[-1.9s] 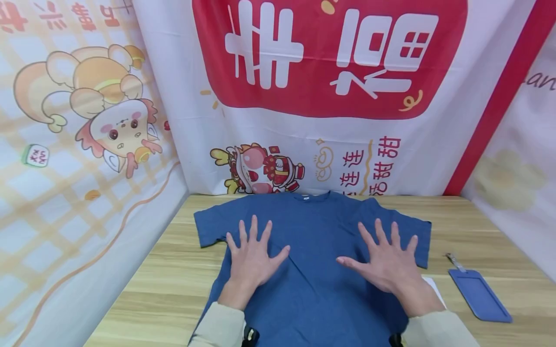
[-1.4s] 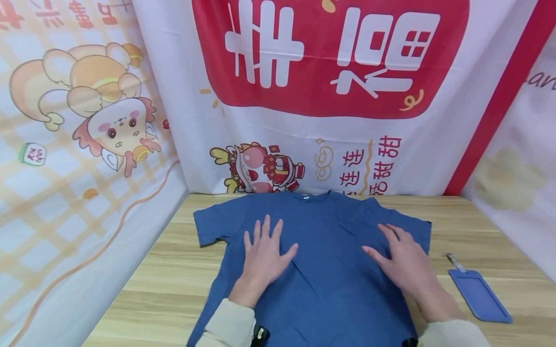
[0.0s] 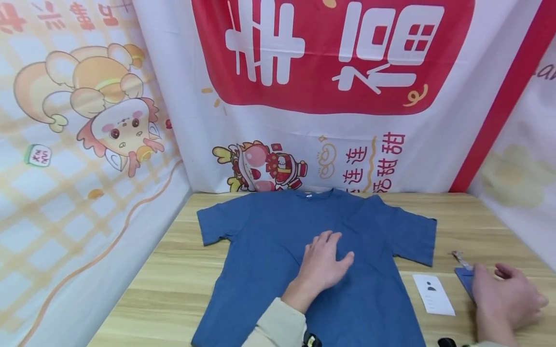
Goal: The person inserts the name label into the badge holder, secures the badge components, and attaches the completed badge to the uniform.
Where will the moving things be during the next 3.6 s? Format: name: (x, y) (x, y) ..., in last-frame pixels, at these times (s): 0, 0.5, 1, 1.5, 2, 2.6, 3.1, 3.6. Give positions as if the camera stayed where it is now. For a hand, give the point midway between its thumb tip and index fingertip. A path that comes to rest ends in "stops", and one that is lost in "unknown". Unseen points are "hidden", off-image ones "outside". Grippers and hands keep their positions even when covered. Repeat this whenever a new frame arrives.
blue badge holder: (467, 280) (460, 277) (460, 282) (461, 287) (459, 285) (456, 282) (452, 271) (435, 266)
metal badge pin clip: (460, 259) (458, 258) (459, 259) (460, 258) (460, 258) (455, 256) (451, 248) (433, 241)
left hand: (341, 243) (367, 247) (384, 254) (398, 261) (411, 268) (423, 272) (422, 269) (418, 263)
right hand: (485, 266) (481, 273) (476, 275) (475, 276) (473, 276) (464, 264) (464, 255) (446, 248)

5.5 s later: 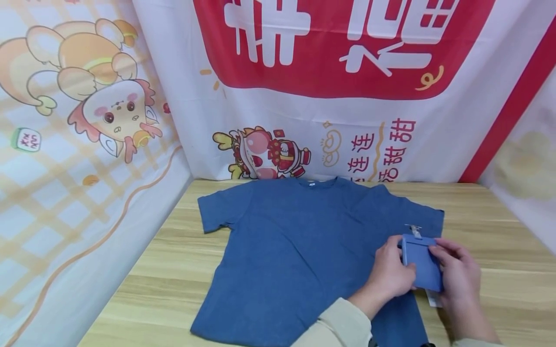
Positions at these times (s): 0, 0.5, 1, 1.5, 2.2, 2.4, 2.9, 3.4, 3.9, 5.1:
blue badge holder: (423, 263) (399, 258) (366, 255) (340, 252) (324, 251) (323, 252) (323, 257) (323, 257) (320, 256) (324, 269)
metal badge pin clip: (415, 230) (397, 227) (366, 224) (339, 221) (322, 220) (321, 220) (319, 225) stops
left hand: (403, 249) (382, 243) (352, 238) (328, 236) (310, 232) (308, 232) (311, 233) (312, 232) (311, 229) (317, 235)
right hand: (426, 238) (406, 236) (374, 235) (348, 231) (331, 229) (330, 229) (327, 232) stops

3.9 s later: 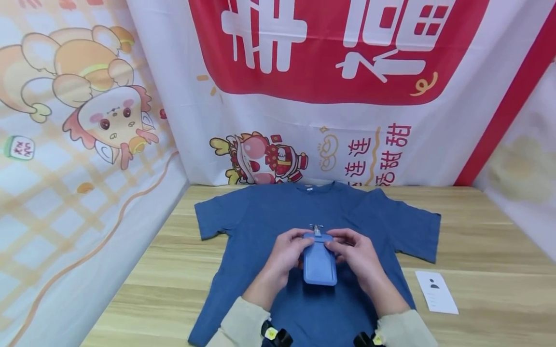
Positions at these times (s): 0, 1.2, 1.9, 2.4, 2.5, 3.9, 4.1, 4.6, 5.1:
blue badge holder: (320, 261) (324, 274) (326, 280) (327, 278) (327, 278) (323, 280) stops
left hand: (310, 234) (316, 240) (321, 246) (314, 234) (314, 233) (312, 230) stops
right hand: (323, 236) (324, 236) (323, 240) (322, 240) (322, 241) (316, 242) stops

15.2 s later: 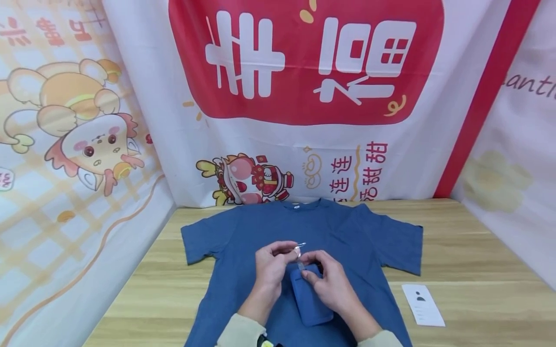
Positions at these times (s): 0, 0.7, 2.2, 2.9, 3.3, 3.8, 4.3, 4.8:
blue badge holder: (309, 297) (302, 297) (305, 285) (314, 275) stops
metal badge pin clip: (298, 253) (298, 253) (291, 249) (294, 272) (291, 274) (285, 276) stops
left hand: (293, 244) (292, 244) (285, 240) (290, 257) (288, 258) (286, 260) stops
right hand: (296, 264) (293, 274) (301, 258) (317, 249) stops

